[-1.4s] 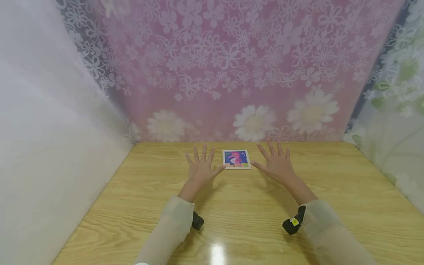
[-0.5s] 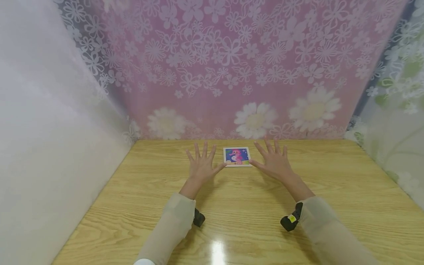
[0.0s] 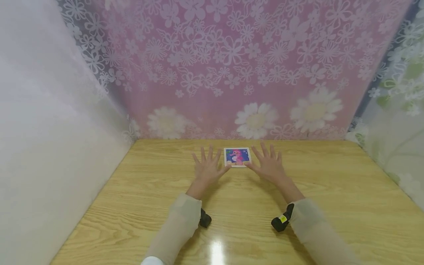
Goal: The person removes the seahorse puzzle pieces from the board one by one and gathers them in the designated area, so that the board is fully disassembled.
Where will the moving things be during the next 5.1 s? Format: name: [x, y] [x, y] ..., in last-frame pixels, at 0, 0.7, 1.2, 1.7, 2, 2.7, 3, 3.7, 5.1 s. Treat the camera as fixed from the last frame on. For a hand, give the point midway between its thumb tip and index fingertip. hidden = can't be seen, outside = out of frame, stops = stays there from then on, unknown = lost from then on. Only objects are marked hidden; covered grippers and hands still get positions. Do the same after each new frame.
seahorse puzzle board: [238, 157] [238, 157] [237, 157] [237, 160] [237, 164] [237, 173] [237, 176] [237, 181] [239, 192]
blue and green puzzle piece: [230, 152] [230, 152] [229, 151] [230, 154] [229, 157] [229, 166] [229, 169] [229, 174] [229, 184]
pink seahorse head puzzle piece: [237, 152] [237, 152] [237, 151] [237, 154] [237, 157] [237, 166] [237, 169] [237, 174] [238, 184]

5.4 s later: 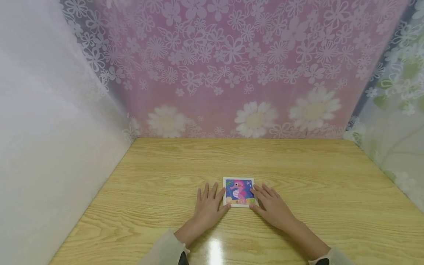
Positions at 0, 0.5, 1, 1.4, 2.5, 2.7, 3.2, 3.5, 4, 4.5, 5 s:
right hand: [254, 197] [255, 200] [255, 200] [243, 187] [231, 185] stops

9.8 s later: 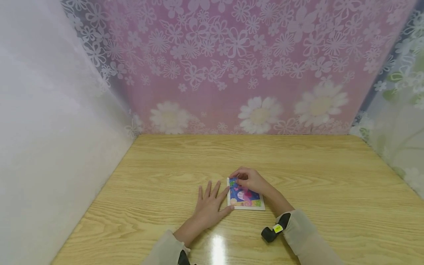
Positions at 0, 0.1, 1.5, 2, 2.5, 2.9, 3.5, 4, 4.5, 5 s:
blue and green puzzle piece: [234, 182] [235, 181] [276, 175] [281, 179] [280, 182] stops
right hand: [237, 179] [238, 178] [279, 170] [284, 174] [283, 176] stops

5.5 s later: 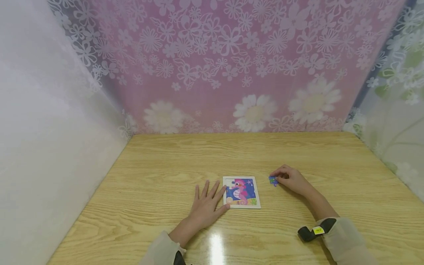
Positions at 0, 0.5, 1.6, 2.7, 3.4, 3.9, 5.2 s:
right hand: [277, 176] [277, 176] [249, 175] [238, 183] [242, 180] [244, 180] [241, 178]

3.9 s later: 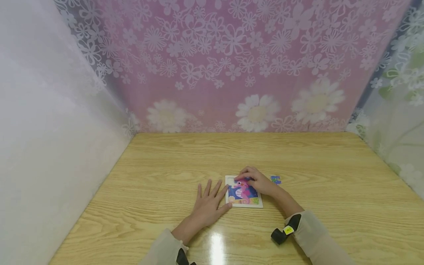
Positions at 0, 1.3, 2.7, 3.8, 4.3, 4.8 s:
pink seahorse head puzzle piece: [242, 182] [241, 181] [259, 175] [283, 174] [291, 176] [296, 178]
right hand: [246, 180] [244, 177] [261, 170] [285, 169] [293, 171] [298, 173]

